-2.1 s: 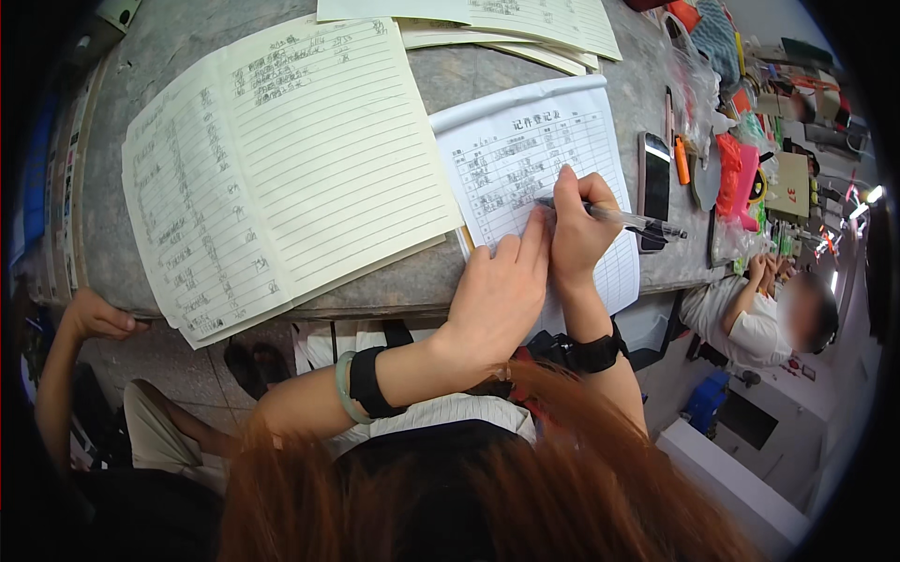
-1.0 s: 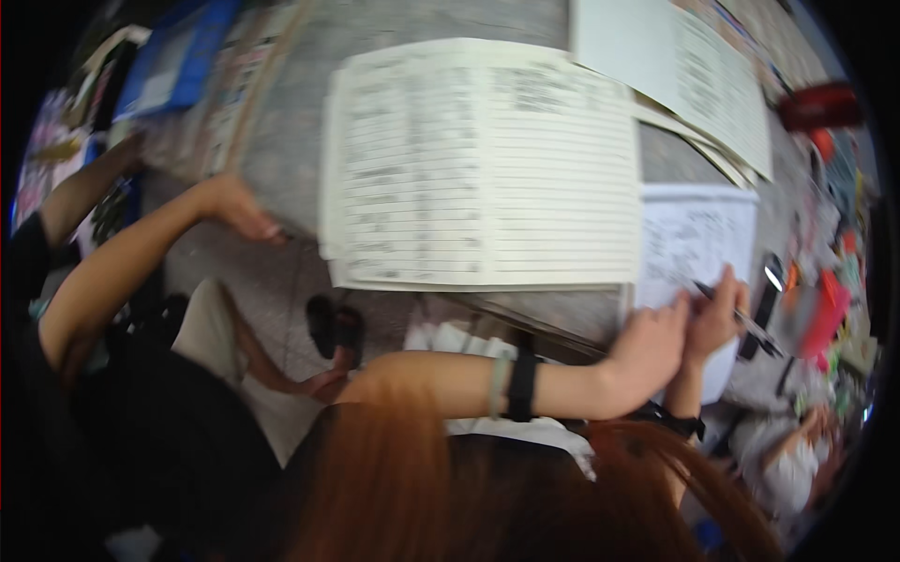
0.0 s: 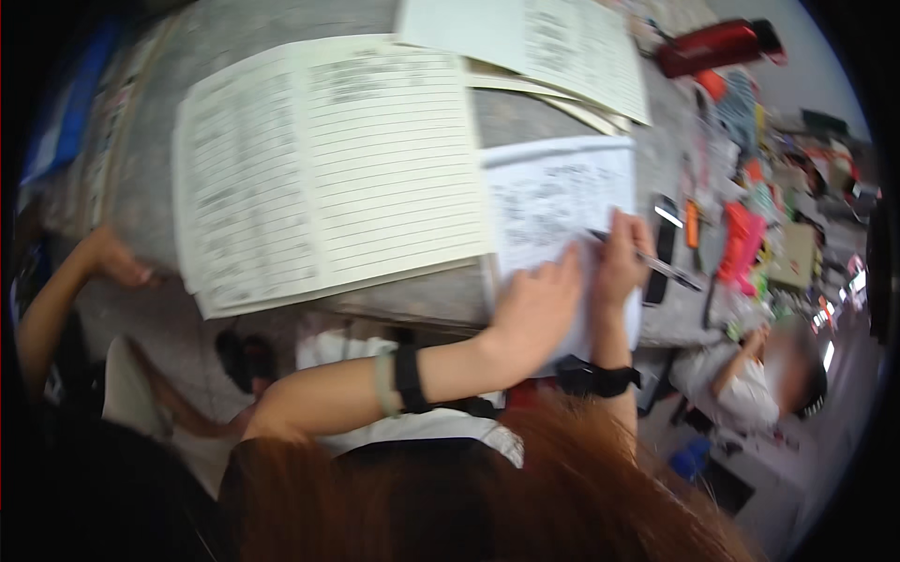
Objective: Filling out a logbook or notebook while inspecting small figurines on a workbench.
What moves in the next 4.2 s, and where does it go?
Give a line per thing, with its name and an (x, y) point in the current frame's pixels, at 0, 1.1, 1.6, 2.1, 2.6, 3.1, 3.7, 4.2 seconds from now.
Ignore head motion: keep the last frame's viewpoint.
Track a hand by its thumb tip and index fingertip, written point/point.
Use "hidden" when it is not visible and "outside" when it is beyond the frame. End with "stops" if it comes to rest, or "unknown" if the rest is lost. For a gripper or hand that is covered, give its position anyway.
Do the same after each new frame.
clear pen with black grip: (647, 260) (649, 258) (644, 257) (645, 256) (616, 288) (621, 286) (622, 287) (625, 296)
right hand: (618, 220)/(614, 235) (620, 215)/(615, 244) (632, 213)/(625, 236) (636, 222)/(634, 209) (592, 244)/(590, 265) (598, 239)/(595, 266) (594, 241)/(592, 268) (603, 245)/(595, 267)

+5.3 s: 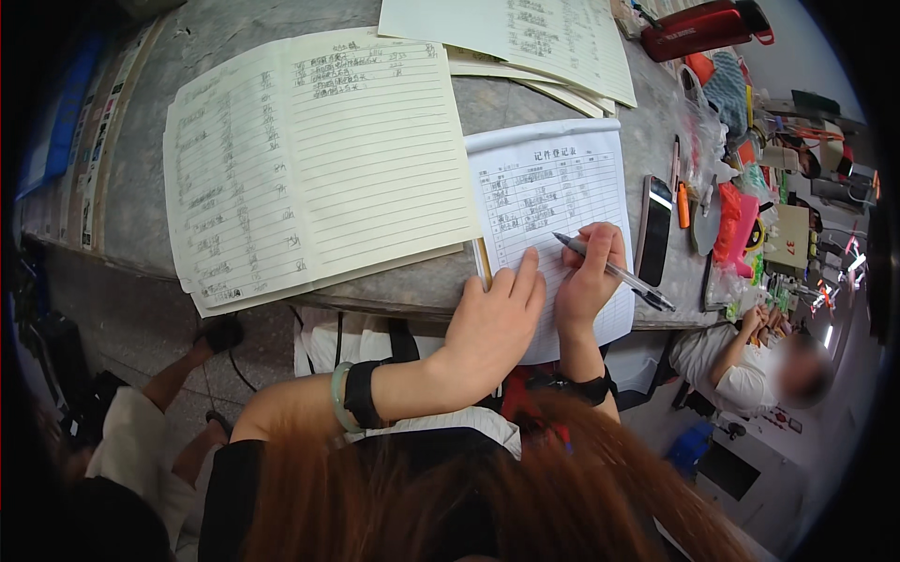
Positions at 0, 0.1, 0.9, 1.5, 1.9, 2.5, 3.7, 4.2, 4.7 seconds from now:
clear pen with black grip: (615, 271) (607, 264) (603, 257) (624, 255) (608, 255) (603, 251) hidden (606, 254) (607, 254)
right hand: (603, 223)/(582, 241) (580, 217)/(572, 243) (564, 213)/(563, 246) (609, 212)/(595, 221) (588, 214)/(582, 209) (564, 208)/(569, 239) unknown

